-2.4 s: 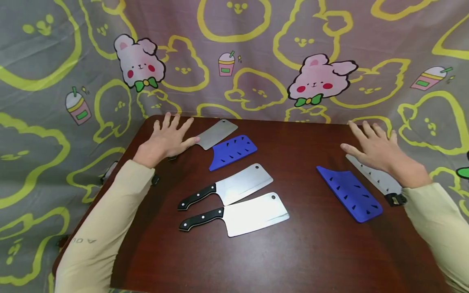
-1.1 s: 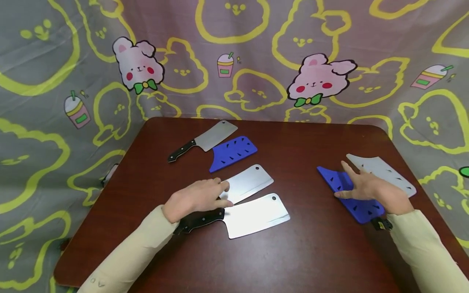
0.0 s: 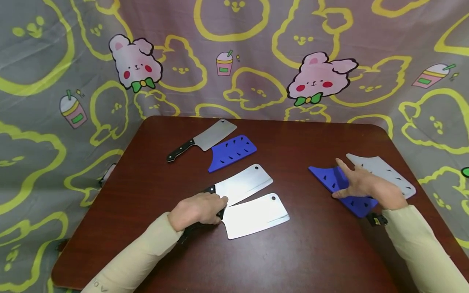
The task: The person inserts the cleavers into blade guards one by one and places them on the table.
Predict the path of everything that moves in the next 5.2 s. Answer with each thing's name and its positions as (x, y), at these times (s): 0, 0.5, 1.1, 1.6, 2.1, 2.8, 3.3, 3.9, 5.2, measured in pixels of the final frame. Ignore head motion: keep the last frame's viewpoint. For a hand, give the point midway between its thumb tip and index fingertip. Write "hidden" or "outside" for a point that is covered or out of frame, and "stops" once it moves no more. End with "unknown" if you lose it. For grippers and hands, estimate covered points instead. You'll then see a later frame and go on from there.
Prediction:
steel cleaver with black handle: (243, 218) (244, 210) (244, 187) (246, 164) (245, 154) (244, 152) (244, 153) (243, 153) (241, 184)
blue plastic blade guard: (344, 190) (343, 185) (335, 168) (335, 161) (339, 163) (331, 163) (325, 167) (322, 168) (315, 181)
left hand: (220, 218) (220, 209) (225, 187) (226, 164) (220, 155) (219, 155) (219, 155) (218, 156) (216, 177)
right hand: (336, 177) (345, 178) (340, 160) (342, 147) (351, 147) (341, 148) (335, 150) (331, 151) (319, 162)

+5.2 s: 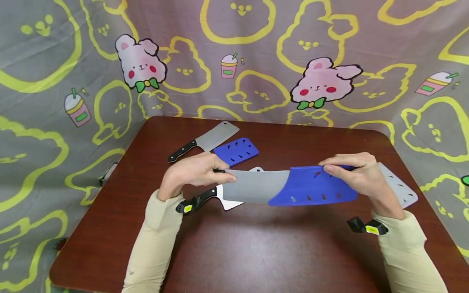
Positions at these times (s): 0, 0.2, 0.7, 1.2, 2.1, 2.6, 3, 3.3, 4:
steel cleaver with black handle: (245, 186) (245, 184) (247, 181) (246, 181) (269, 196) (272, 211) (276, 220) (279, 228) (279, 228)
blue plastic blade guard: (319, 186) (317, 185) (317, 184) (316, 184) (288, 196) (291, 211) (295, 222) (298, 229) (298, 229)
left hand: (221, 179) (223, 176) (226, 174) (226, 174) (254, 190) (256, 207) (259, 209) (247, 201) (218, 188)
right hand: (323, 167) (323, 166) (325, 164) (325, 162) (292, 175) (291, 198) (297, 204) (309, 194) (344, 173)

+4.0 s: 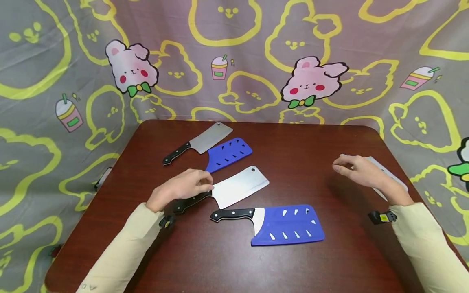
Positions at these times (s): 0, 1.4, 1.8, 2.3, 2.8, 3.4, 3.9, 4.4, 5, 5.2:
steel cleaver with black handle: (231, 190) (232, 190) (230, 191) (232, 188) (232, 184) (233, 168) (232, 167) (237, 167) stops
translucent white blade guard: (381, 171) (375, 175) (368, 179) (361, 170) (341, 168) (324, 164) (316, 170) (314, 172) (313, 178) (314, 178)
left hand: (212, 188) (204, 196) (205, 191) (207, 188) (207, 183) (211, 172) (207, 172) (208, 172) (212, 172) (212, 172)
right hand: (334, 169) (371, 173) (364, 173) (368, 169) (346, 160) (333, 152) (323, 156) (319, 158) stops

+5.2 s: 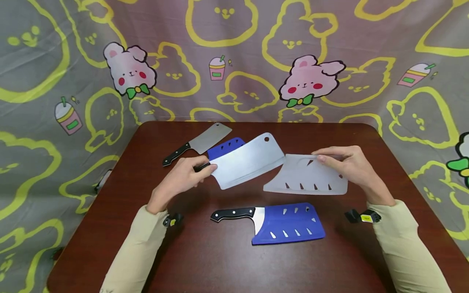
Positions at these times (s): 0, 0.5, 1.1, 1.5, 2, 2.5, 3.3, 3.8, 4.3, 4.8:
steel cleaver with black handle: (236, 165) (237, 176) (237, 191) (247, 190) (252, 187) (267, 194) (267, 194) (266, 190) (275, 182) (283, 185)
translucent white blade guard: (311, 175) (308, 178) (301, 184) (300, 186) (307, 183) (277, 193) (277, 193) (273, 192) (284, 184) (291, 189)
left hand: (211, 172) (215, 177) (216, 186) (229, 187) (230, 182) (245, 188) (249, 185) (246, 187) (234, 179) (234, 172)
right hand: (316, 157) (319, 157) (314, 160) (311, 159) (319, 158) (299, 164) (290, 167) (293, 170) (300, 162) (306, 156)

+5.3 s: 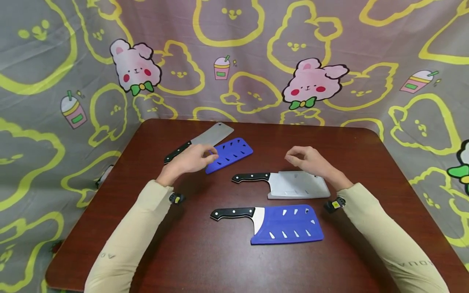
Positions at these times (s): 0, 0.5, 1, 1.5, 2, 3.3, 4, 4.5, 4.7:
steel cleaver with black handle: (205, 138) (205, 138) (205, 138) (205, 141) (204, 140) (207, 142) (213, 140) (217, 130) (217, 127)
blue plastic blade guard: (230, 155) (230, 155) (230, 155) (231, 154) (231, 155) (246, 156) (255, 151) (273, 142) (282, 138)
left hand: (217, 157) (197, 145) (187, 144) (183, 148) (181, 152) (186, 163) (191, 153) (194, 146) (192, 143)
right hand: (287, 159) (268, 161) (254, 160) (247, 156) (245, 160) (254, 155) (262, 149) (288, 132) (300, 124)

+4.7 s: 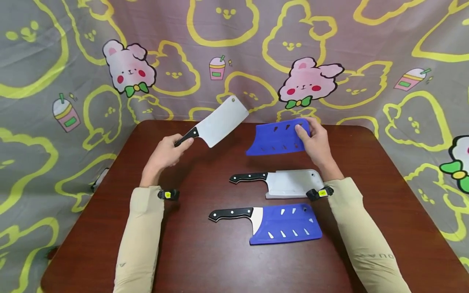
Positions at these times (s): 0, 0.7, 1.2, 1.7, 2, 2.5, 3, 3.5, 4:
steel cleaver with black handle: (213, 128) (227, 129) (230, 129) (232, 130) (235, 130) (236, 130) (237, 150) (238, 155) (241, 156)
blue plastic blade guard: (279, 138) (307, 132) (308, 131) (308, 132) (310, 131) (310, 132) (311, 137) (306, 140) (298, 143)
left hand: (188, 145) (193, 145) (193, 146) (196, 147) (197, 148) (199, 148) (198, 161) (201, 162) (203, 161)
right hand: (297, 123) (333, 114) (334, 113) (334, 112) (338, 112) (336, 112) (341, 112) (335, 114) (327, 116)

